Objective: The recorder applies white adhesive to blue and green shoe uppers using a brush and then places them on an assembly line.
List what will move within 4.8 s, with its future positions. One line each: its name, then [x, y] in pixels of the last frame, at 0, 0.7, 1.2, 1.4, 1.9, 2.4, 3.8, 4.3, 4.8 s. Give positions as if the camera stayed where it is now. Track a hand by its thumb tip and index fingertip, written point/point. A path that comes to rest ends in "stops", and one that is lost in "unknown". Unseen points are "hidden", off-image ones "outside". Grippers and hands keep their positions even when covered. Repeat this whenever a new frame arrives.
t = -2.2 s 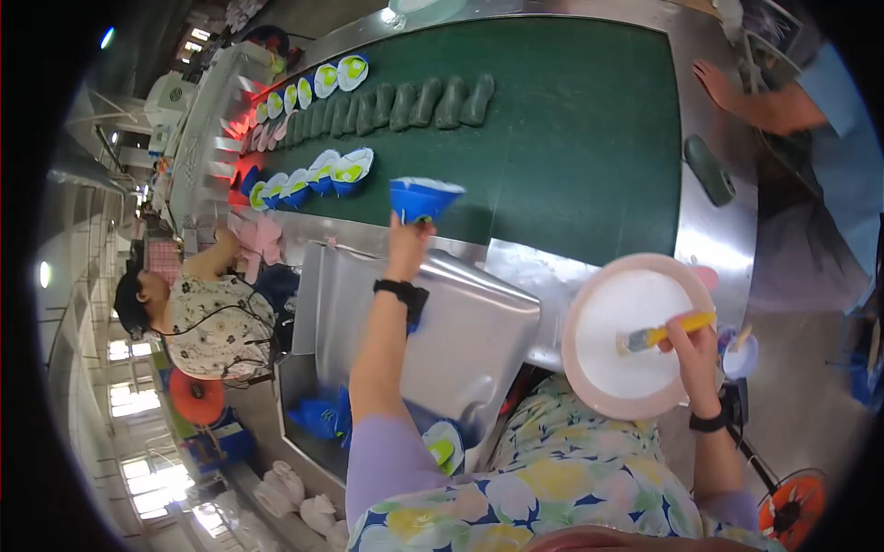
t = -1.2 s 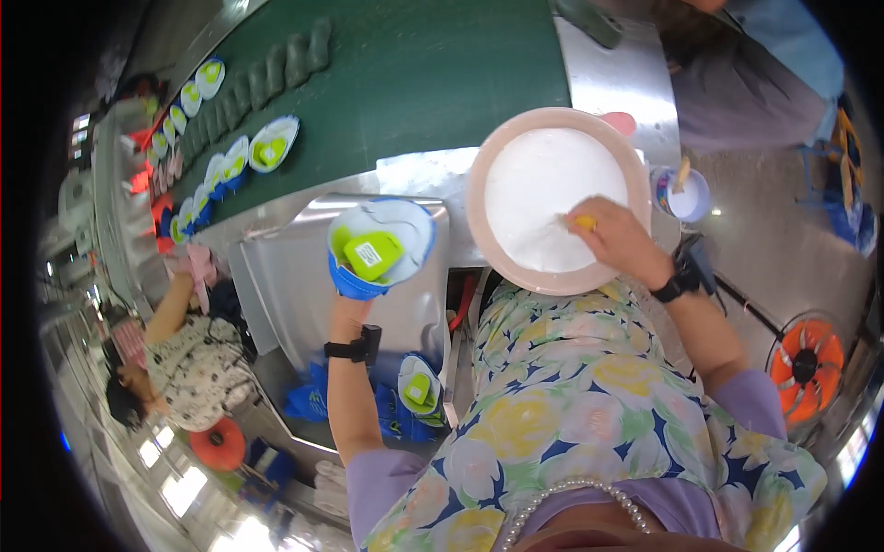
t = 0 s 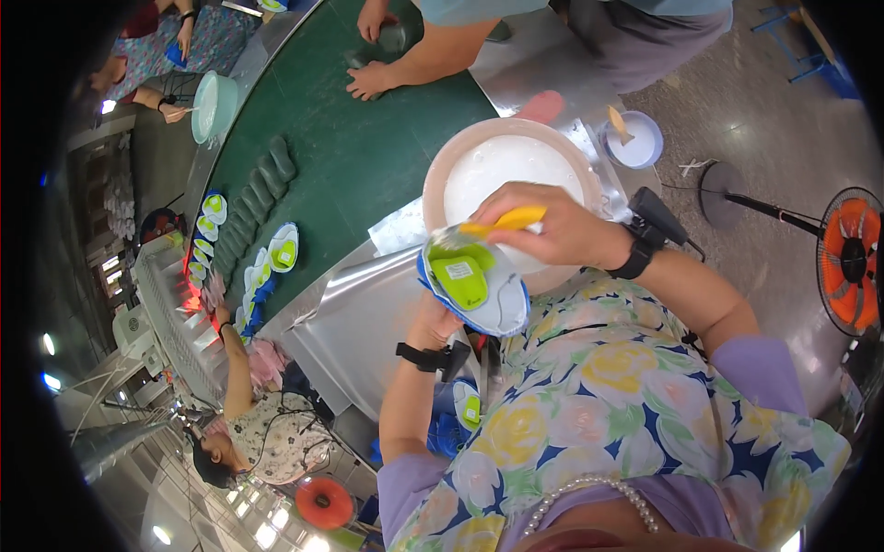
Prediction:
yellow-handled glue brush: [495, 224] [503, 225] [499, 187] [506, 194] [512, 173] [498, 159] [532, 153] [513, 224] [495, 267]
blue and green shoe upper: [283, 248] [283, 248] [283, 248] [283, 248] [280, 256] [255, 280] stops
blue and green shoe upper: [472, 283] [451, 268] [381, 230] [317, 237] [316, 218] [312, 220] hidden [265, 252] [265, 252]
blue and green shoe upper: hidden hidden hidden hidden hidden hidden [474, 399] [366, 329] [390, 312]
blue and green shoe upper: hidden hidden hidden hidden hidden hidden [449, 401] [344, 324] [344, 324]
left hand: [448, 262]/[471, 253] [408, 269]/[429, 251] [357, 256]/[363, 244] [314, 253]/[309, 247] [293, 260]/[303, 260] [300, 237]/[307, 244] [467, 430]/[482, 422] [395, 344]/[366, 350] [401, 328]/[392, 309]
right hand: [495, 228]/[492, 214] [510, 240]/[506, 227] [496, 178]/[499, 177] [499, 184]/[504, 184] [505, 157]/[513, 159] [492, 144]/[501, 146] [522, 134]/[520, 133] [512, 220]/[510, 211] [500, 265]/[497, 255]

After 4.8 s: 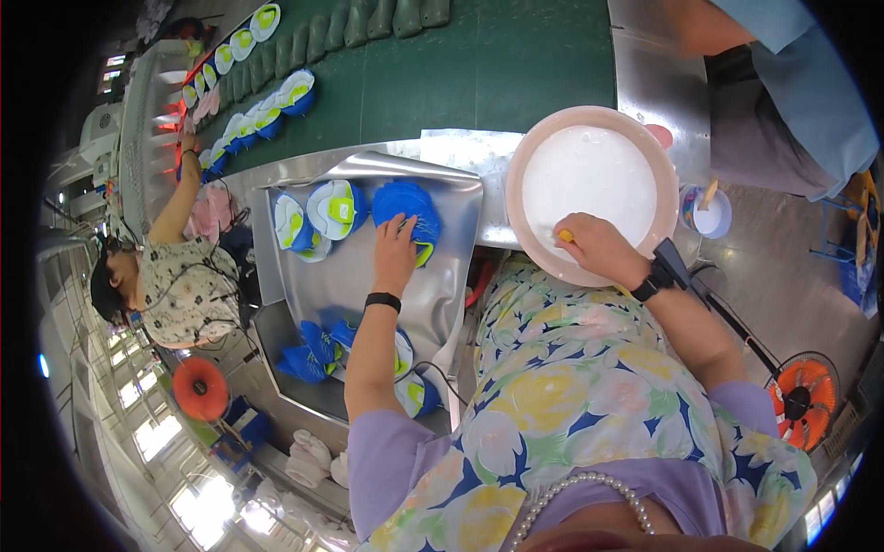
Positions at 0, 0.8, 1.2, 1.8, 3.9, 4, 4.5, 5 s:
yellow-handled glue brush: [561, 236] [637, 164] [618, 187] [639, 190] [585, 191] [574, 201] [629, 193] [640, 196]
blue and green shoe upper: [406, 218] [476, 201] [491, 174] [481, 219] [309, 84] stops
blue and green shoe upper: hidden hidden hidden hidden [438, 218] [437, 211] [448, 207] [539, 180]
left hand: [401, 241]/[406, 217] [461, 177]/[448, 152] [512, 175]/[495, 139] [488, 188]/[502, 190] [435, 217]/[425, 195] [455, 221]/[440, 200] [418, 218]/[417, 196] [512, 180]/[507, 149]
right hand: [567, 238]/[569, 227] [632, 171]/[634, 165] [617, 180]/[617, 188] [635, 200]/[636, 186] [590, 196]/[590, 190] [575, 202]/[576, 198] [631, 199]/[633, 195] [642, 191]/[645, 193]

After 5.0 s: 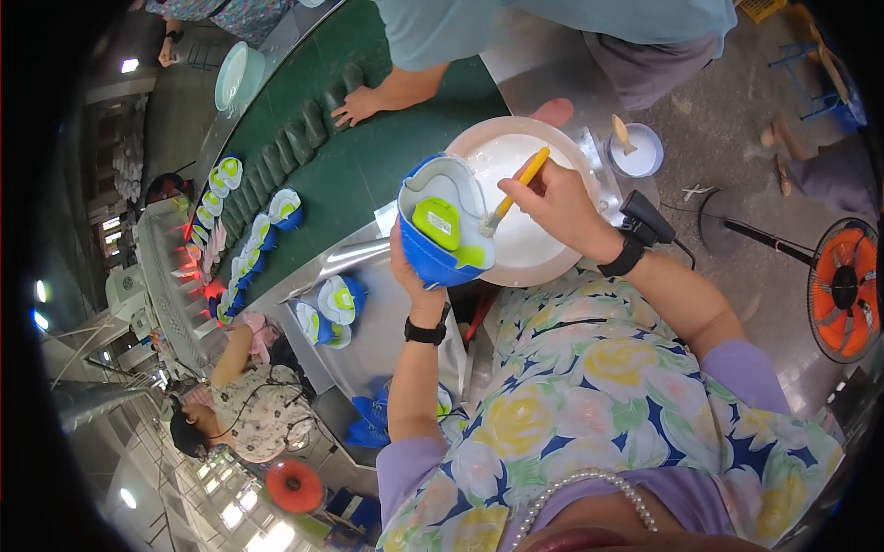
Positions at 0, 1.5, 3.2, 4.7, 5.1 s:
yellow-handled glue brush: [514, 190] [482, 184] [523, 187] [507, 190] [517, 172]
blue and green shoe upper: [445, 221] [449, 256] [279, 225] stops
blue and green shoe upper: [340, 298] [340, 298] [356, 299] [404, 274] [436, 229]
left hand: [419, 234]/[406, 212] [410, 247]/[427, 228] [367, 319]/[353, 339] [374, 277]/[376, 262] [418, 245]/[408, 225]
right hand: [508, 187]/[523, 184] [489, 203]/[492, 188] [521, 181]/[527, 181] [510, 196]/[510, 189] [504, 176]/[521, 169]

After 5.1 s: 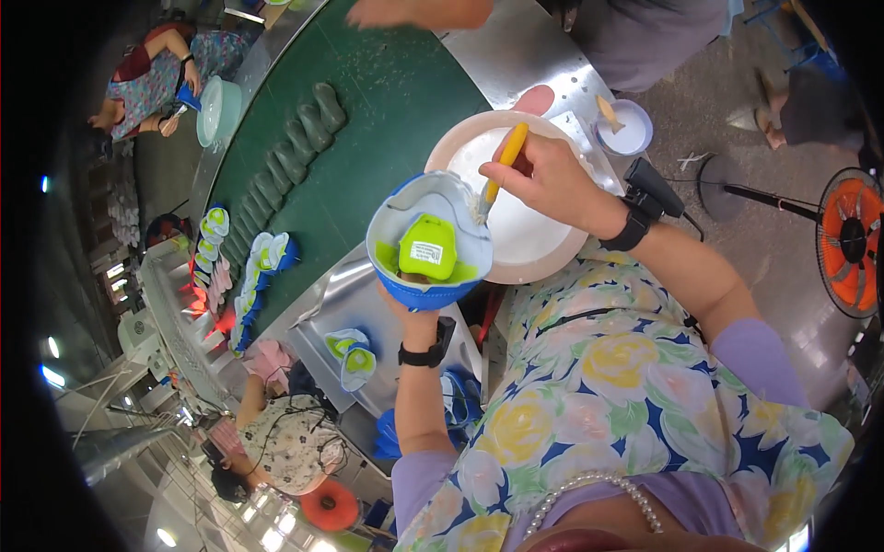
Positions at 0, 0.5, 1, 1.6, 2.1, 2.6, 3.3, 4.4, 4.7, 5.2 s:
yellow-handled glue brush: [500, 171] [510, 182] [492, 204] [458, 208] [509, 189] [514, 186] [482, 241] [488, 215] [489, 196] [502, 203]
blue and green shoe upper: [428, 241] [431, 233] [453, 271] [454, 268] [330, 246] [282, 253] stops
blue and green shoe upper: [358, 366] [358, 366] [358, 366] [358, 366] [358, 366] [391, 367] [424, 329] [418, 246] [432, 255] [454, 264]
left hand: [413, 260]/[400, 242] [414, 243]/[393, 222] [424, 262]/[448, 247] [404, 258]/[420, 233] [330, 258]/[327, 253] [358, 364]/[353, 383] [431, 350]/[422, 333] [397, 271]/[377, 252] [401, 266]/[389, 250] [413, 261]/[440, 244]
right hand: [487, 178]/[504, 167] [498, 185]/[505, 180] [490, 228]/[486, 214] [468, 226]/[465, 212] [508, 184]/[510, 178] [510, 176]/[514, 173] [483, 248]/[482, 240] [478, 212]/[495, 209] [487, 200]/[491, 189] [497, 216]/[495, 207]

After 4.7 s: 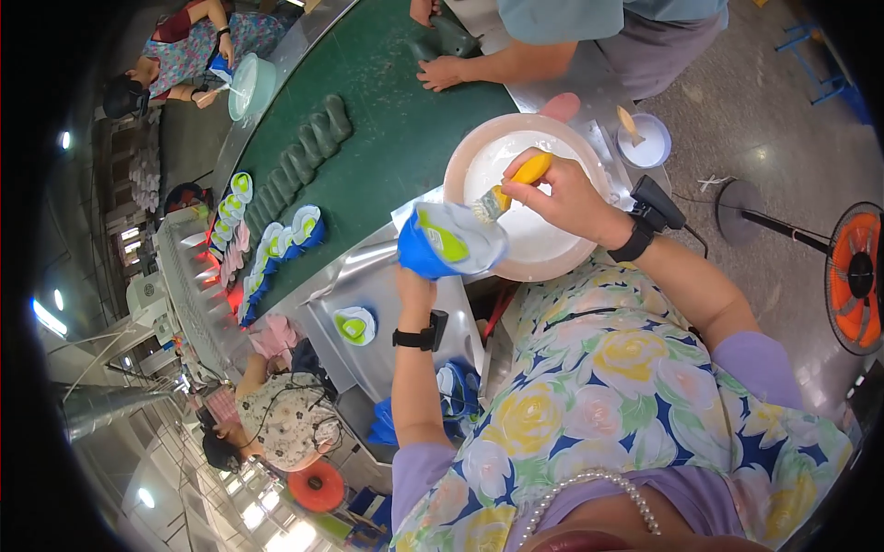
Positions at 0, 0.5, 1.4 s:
yellow-handled glue brush: [510, 188] [521, 196] [528, 155]
blue and green shoe upper: [450, 240] [469, 244] [357, 207]
left hand: [419, 246]/[410, 230] [432, 243]/[459, 230] [373, 223]/[374, 215]
right hand: [507, 191]/[512, 182] [515, 207]/[514, 199] [525, 145]/[530, 146]

